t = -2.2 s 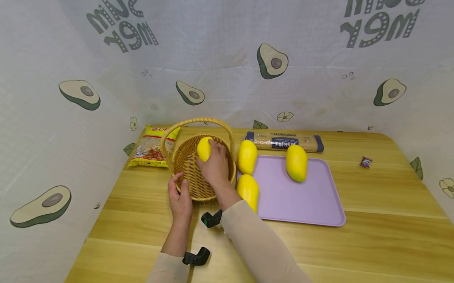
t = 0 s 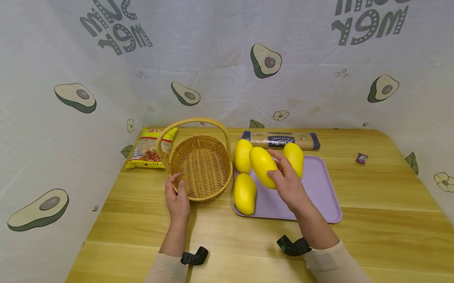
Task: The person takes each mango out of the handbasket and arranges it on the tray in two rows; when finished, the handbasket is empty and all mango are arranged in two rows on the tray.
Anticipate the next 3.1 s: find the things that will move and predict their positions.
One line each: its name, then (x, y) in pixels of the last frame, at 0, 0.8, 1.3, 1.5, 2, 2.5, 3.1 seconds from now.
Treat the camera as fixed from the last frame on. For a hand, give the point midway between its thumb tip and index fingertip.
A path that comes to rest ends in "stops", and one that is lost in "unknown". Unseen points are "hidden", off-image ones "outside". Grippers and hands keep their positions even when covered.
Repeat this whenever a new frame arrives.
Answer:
yellow mango: (263, 167) (282, 165) (286, 179) (288, 187) (294, 196) (296, 198) (299, 197)
right hand: (277, 159) (292, 159) (296, 174) (297, 182) (306, 187) (309, 189) (311, 188)

